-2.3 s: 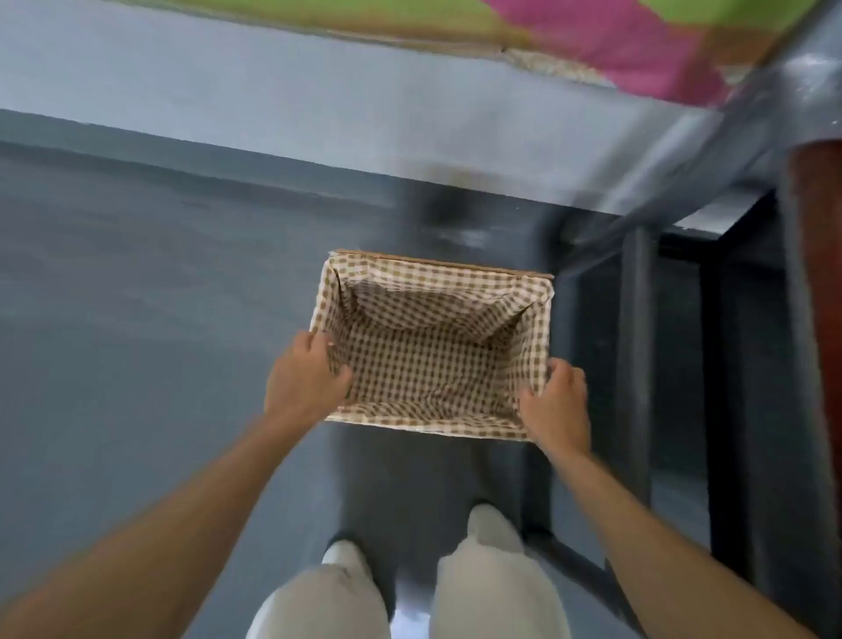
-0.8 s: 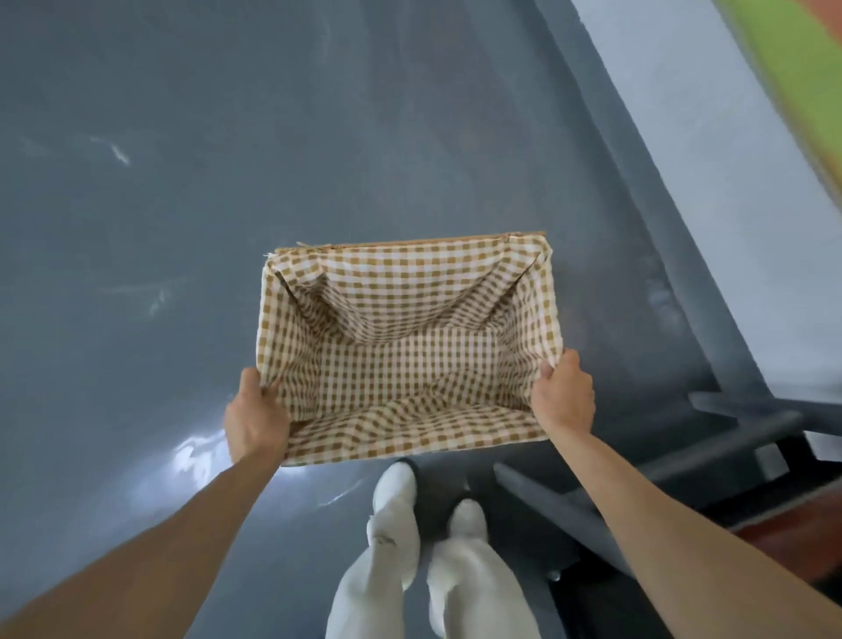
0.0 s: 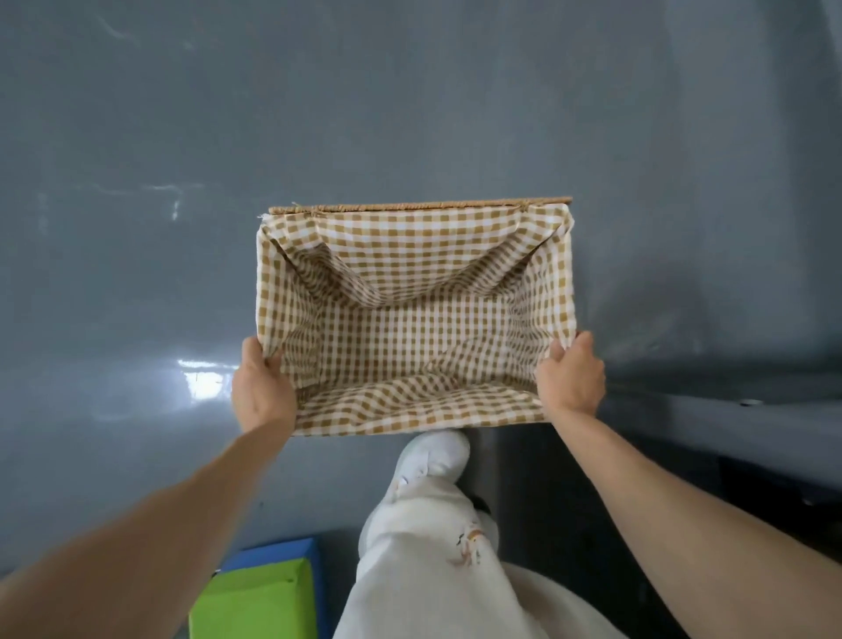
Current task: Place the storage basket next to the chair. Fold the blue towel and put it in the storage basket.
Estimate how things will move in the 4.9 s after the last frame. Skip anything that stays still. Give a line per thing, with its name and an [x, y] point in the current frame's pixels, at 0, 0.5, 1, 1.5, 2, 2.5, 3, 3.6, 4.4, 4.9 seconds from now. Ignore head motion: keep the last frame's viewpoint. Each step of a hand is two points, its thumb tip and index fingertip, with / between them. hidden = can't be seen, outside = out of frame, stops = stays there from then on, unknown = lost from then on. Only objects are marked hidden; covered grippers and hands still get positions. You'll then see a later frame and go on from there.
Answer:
wicker basket with checkered lining: [416, 319] [428, 335] [502, 462] stops
left hand: [262, 358]/[266, 357] [372, 333]/[361, 295] unknown
right hand: [562, 337]/[567, 346] [578, 355]/[575, 339] unknown

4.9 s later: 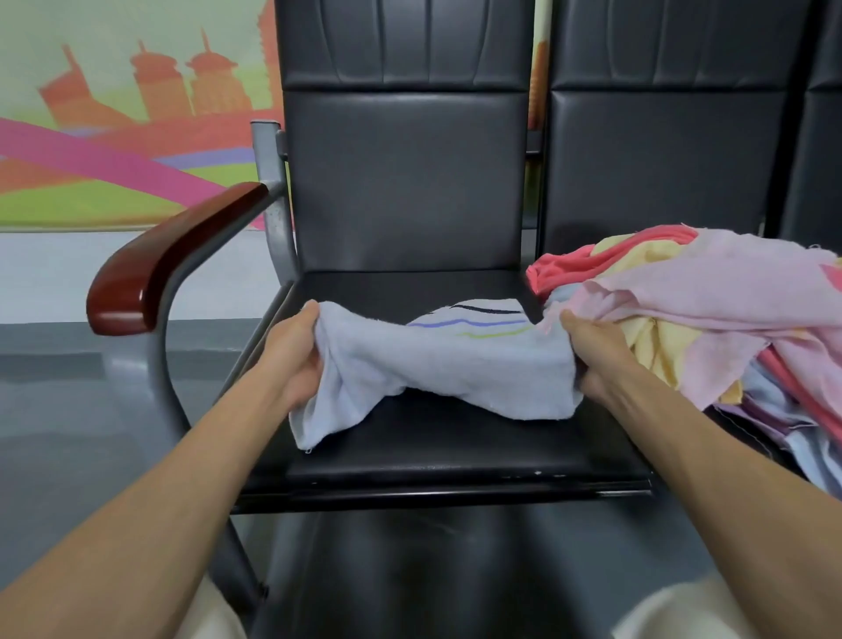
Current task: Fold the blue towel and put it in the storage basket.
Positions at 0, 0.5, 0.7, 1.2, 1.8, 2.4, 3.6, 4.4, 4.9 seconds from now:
light blue striped towel: [434, 362] [431, 360] [425, 359] [420, 329] [451, 414] [421, 412] [437, 431] [432, 419] [434, 422]
left hand: [324, 301]/[347, 313] [312, 311]/[326, 328] [309, 306]/[323, 317] [291, 173]/[299, 198] [205, 181]/[228, 181] [263, 273]/[223, 270] [258, 305]/[261, 339] [198, 277]/[201, 269] [192, 326]/[217, 327]
right hand: [555, 312]/[549, 321] [549, 311]/[552, 328] [528, 304]/[526, 321] [568, 266]/[545, 256] [653, 209]/[659, 145] [609, 262]/[602, 259] [598, 321]/[585, 327] [649, 276]/[635, 274] [656, 293]/[661, 304]

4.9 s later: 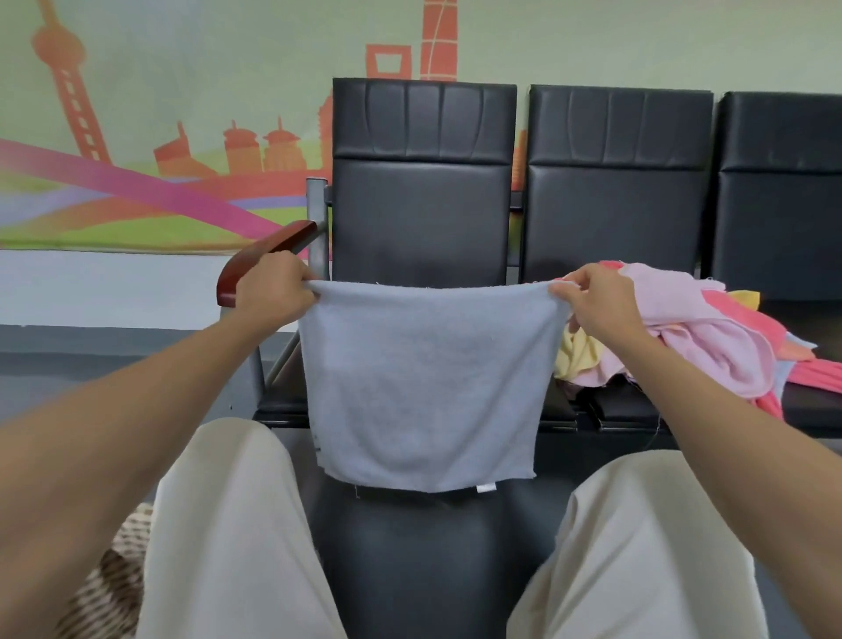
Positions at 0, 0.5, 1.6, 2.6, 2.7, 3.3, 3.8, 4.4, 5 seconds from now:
light blue striped towel: [432, 382] [427, 383] [425, 336] [420, 341] [420, 341] [420, 340] [427, 346] [423, 335] [419, 331]
left hand: [301, 289]/[311, 293] [331, 302]/[335, 299] [378, 368]/[375, 361] [355, 386]/[362, 368] [354, 388]/[358, 376] [358, 344]/[353, 351] [352, 335]/[355, 334] [355, 295]/[357, 298] [391, 355]/[387, 350]
right hand: [557, 283]/[563, 291] [512, 293]/[514, 295] [488, 351]/[490, 352] [496, 392]/[498, 371] [499, 387]/[501, 373] [500, 350]/[509, 360] [516, 344]/[514, 346] [487, 298]/[483, 295] [447, 350]/[450, 346]

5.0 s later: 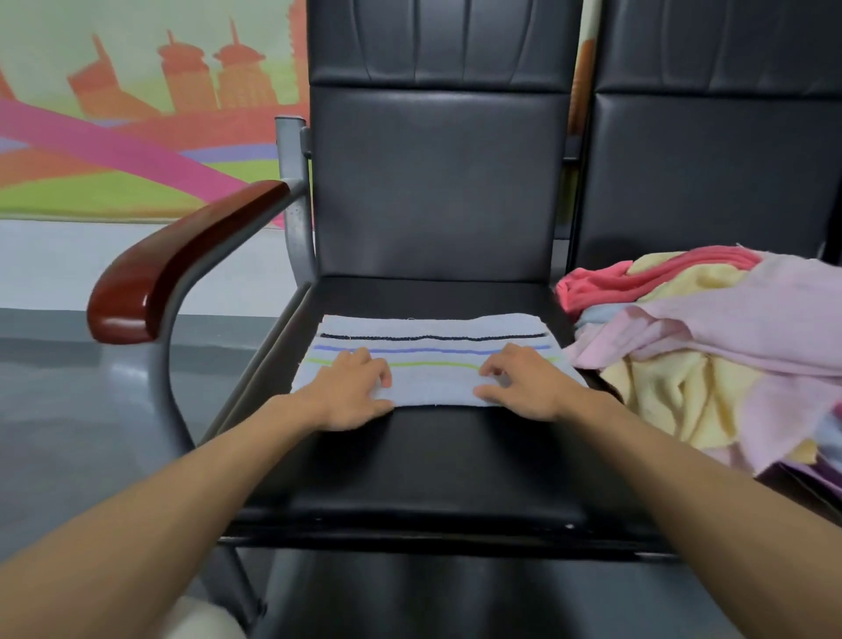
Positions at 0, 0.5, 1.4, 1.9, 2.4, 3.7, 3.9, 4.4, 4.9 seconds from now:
light blue striped towel: [434, 360] [446, 460] [457, 469] [541, 451] [529, 457] [462, 445] [457, 431] [463, 457] [207, 446]
left hand: [391, 401]/[384, 390] [376, 444]/[373, 460] [365, 359]/[372, 353] [572, 394]/[560, 368] [474, 421]/[493, 423] [403, 391]/[402, 381] [408, 384]/[383, 378] [419, 434]/[418, 432] [173, 395]/[179, 384]
right hand: [476, 391]/[479, 379] [490, 458]/[511, 461] [475, 406]/[472, 408] [627, 406]/[628, 418] [571, 446]/[569, 454] [519, 429]/[507, 421] [510, 405]/[502, 404] [517, 456]/[520, 450] [318, 437]/[318, 420]

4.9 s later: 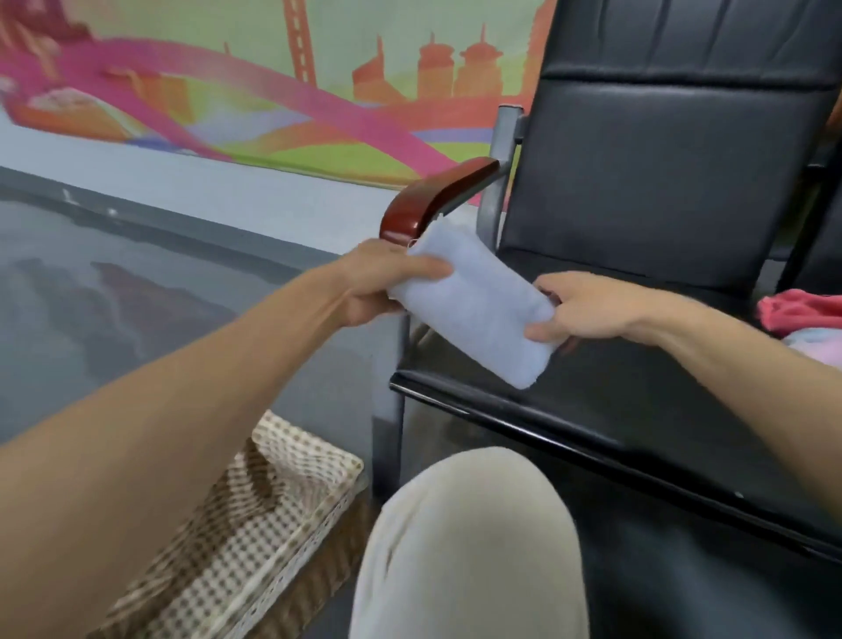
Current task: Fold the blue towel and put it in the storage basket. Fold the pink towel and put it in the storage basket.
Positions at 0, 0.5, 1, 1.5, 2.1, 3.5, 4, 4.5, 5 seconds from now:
light blue striped towel: [476, 303] [218, 463] [259, 533] [253, 536] stops
light pink striped towel: [818, 347] [818, 347] [818, 347] [818, 347] [818, 347] outside [746, 370] [752, 369] [674, 363]
left hand: [450, 274]/[439, 275] [187, 440]/[201, 433] [253, 509]/[243, 520] [249, 504]/[252, 501] [557, 339]/[565, 345] [645, 279]/[642, 295] [668, 355]/[652, 339] [631, 333]/[644, 353] [600, 309]/[598, 314]
right hand: [528, 333]/[527, 324] [283, 450]/[296, 458] [277, 539]/[286, 527] [278, 486]/[285, 495] [625, 359]/[620, 366] [806, 324]/[799, 348] [687, 356]/[680, 337] [678, 364]/[694, 384] [730, 365]/[726, 360]

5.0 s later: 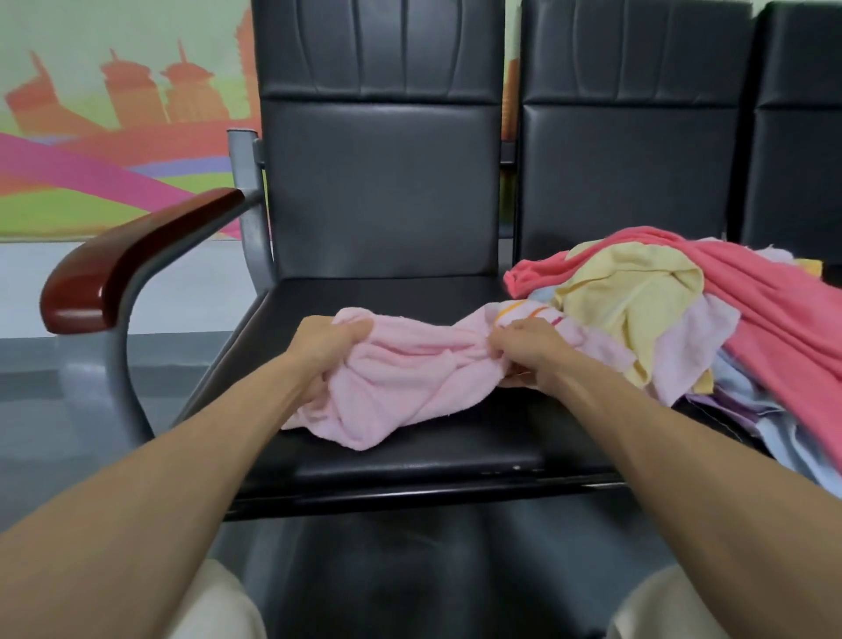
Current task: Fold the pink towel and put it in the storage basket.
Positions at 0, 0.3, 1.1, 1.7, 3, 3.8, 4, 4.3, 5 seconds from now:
light pink striped towel: [441, 366] [440, 369] [436, 402] [422, 388] [414, 533] [405, 546] [401, 532] [405, 524] [397, 410]
left hand: [372, 329]/[373, 334] [316, 341]/[322, 330] [341, 358]/[338, 374] [354, 262]/[371, 282] [212, 240]/[170, 233] [197, 288]/[196, 292] [184, 285]/[175, 290] [215, 310]/[214, 293] [273, 288]/[280, 284]
right hand: [491, 346]/[487, 343] [560, 331]/[545, 316] [493, 381]/[489, 372] [500, 298]/[497, 297] [657, 278]/[653, 273] [632, 310]/[621, 325] [612, 304]/[604, 308] [616, 297]/[613, 305] [493, 289]/[495, 284]

